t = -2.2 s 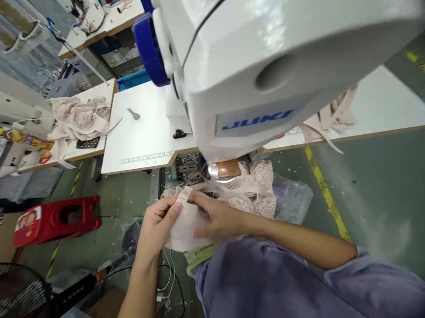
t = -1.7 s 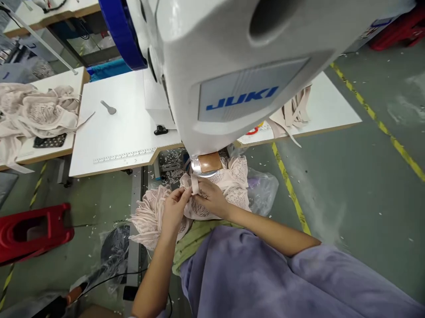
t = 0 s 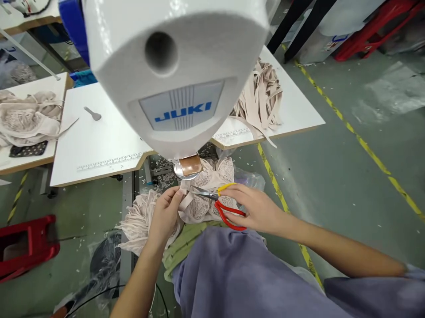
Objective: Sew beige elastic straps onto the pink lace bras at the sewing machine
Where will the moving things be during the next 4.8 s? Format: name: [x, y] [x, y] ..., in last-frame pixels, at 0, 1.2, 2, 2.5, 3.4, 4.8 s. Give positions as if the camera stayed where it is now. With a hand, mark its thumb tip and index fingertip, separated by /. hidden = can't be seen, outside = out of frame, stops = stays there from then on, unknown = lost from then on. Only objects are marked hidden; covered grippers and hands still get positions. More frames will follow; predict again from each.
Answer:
pink lace bra: [203, 205] [197, 203] [200, 200] [211, 200] [217, 182] [208, 177]
red and yellow scissors: [219, 201] [209, 203] [210, 198] [231, 118] [237, 121] [237, 121]
left hand: [182, 191]/[187, 189] [182, 189]/[184, 196] [180, 186]/[182, 193] [172, 187]/[175, 185] [193, 178]/[192, 173] [179, 175]/[181, 170]
right hand: [227, 213]/[218, 197] [213, 208]/[205, 195] [216, 203]/[209, 191] [238, 122]/[234, 114] [202, 149]/[205, 149] [184, 152]/[181, 148]

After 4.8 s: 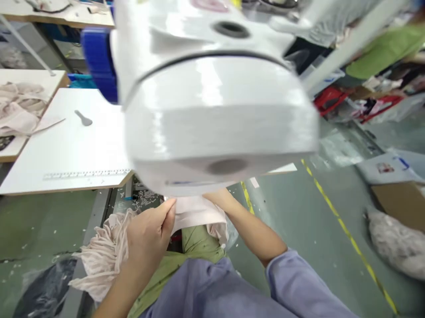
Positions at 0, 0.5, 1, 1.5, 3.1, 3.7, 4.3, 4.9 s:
pink lace bra: [199, 215] [192, 216] [199, 214] [203, 232] [194, 231] [224, 257] [213, 257] [206, 275]
beige elastic strap: hidden hidden hidden hidden hidden [242, 133] [235, 218] [218, 226]
left hand: [169, 208]/[171, 201] [168, 209]/[171, 202] [172, 208]/[176, 202] [176, 222]/[177, 213] [152, 215]/[143, 211] [218, 241]/[209, 248] [203, 240]/[196, 248] [205, 255]/[193, 270]

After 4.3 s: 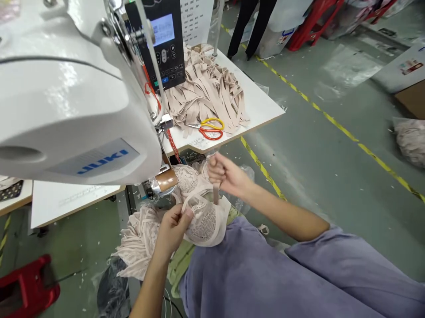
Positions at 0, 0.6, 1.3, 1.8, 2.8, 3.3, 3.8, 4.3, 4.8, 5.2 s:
pink lace bra: [206, 221] [204, 237] [196, 227] [199, 212] [184, 205] [184, 200] [186, 200] [186, 196] [187, 196] [186, 192]
beige elastic strap: [216, 184] [204, 195] [203, 185] [176, 198] hidden hidden hidden hidden hidden hidden
left hand: [192, 211]/[192, 219] [199, 221]/[194, 236] [184, 210]/[182, 227] [180, 208]/[180, 207] [165, 193]/[169, 182] [165, 189]/[168, 179] [164, 189]/[169, 181] [161, 193]/[165, 187] [164, 196]/[167, 188] [163, 196]/[152, 185]
right hand: [214, 151]/[216, 164] [209, 148]/[215, 156] [196, 188]/[194, 191] [177, 187]/[173, 194] [159, 160]/[163, 161] [159, 158]/[167, 158] [159, 159]/[165, 157] [157, 159]/[159, 156] [159, 158]/[159, 156] [161, 156]/[162, 156]

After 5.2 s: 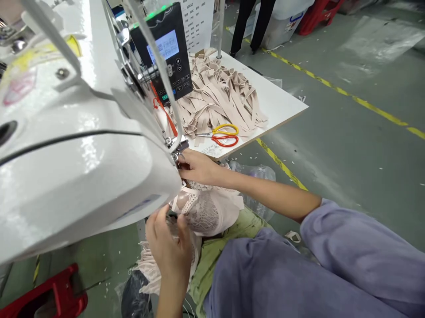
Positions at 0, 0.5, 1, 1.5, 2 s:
left hand: [183, 216]/[170, 204] [202, 213]/[189, 195] [200, 209]/[190, 191] [175, 209]/[165, 195] [186, 206]/[172, 196]
right hand: [177, 172]/[178, 172] [178, 172]/[179, 172] [179, 171]/[179, 170] [186, 173]/[184, 169] [193, 188]/[192, 181]

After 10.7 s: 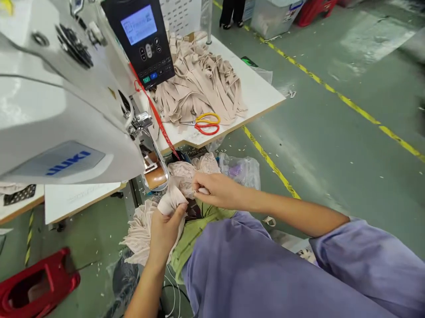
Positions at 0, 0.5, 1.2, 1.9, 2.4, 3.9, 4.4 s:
pink lace bra: [178, 194] [180, 190] [173, 191] [144, 190] [152, 186] [165, 186] [179, 177]
left hand: [187, 201]/[186, 192] [187, 199]/[189, 194] [182, 193]/[180, 198] [156, 225]/[134, 194] [159, 197]/[154, 179] [162, 193]/[152, 175] [161, 193]/[152, 176]
right hand: [198, 193]/[199, 191] [193, 196]/[192, 191] [185, 195]/[184, 195] [157, 183]/[154, 185] [156, 176]/[155, 176] unknown

